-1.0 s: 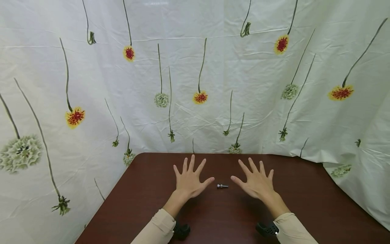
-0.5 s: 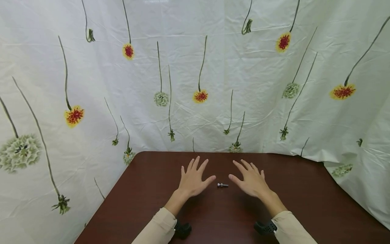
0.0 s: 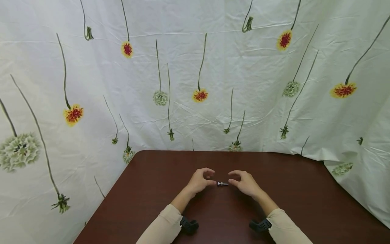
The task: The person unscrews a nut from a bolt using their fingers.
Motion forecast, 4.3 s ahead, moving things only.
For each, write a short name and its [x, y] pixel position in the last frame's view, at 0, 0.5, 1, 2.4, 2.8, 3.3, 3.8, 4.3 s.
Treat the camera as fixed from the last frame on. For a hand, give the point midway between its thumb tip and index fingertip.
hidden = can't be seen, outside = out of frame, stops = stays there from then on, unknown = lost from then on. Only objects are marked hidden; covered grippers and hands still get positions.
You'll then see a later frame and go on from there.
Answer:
silver metal bolt: [223, 184] [223, 183] [223, 182] [224, 164] stops
small silver nut: [221, 184] [221, 183] [221, 182] [223, 164] stops
left hand: [208, 177] [212, 183] [213, 181] [212, 164] stops
right hand: [220, 177] [218, 183] [218, 182] [215, 164] stops

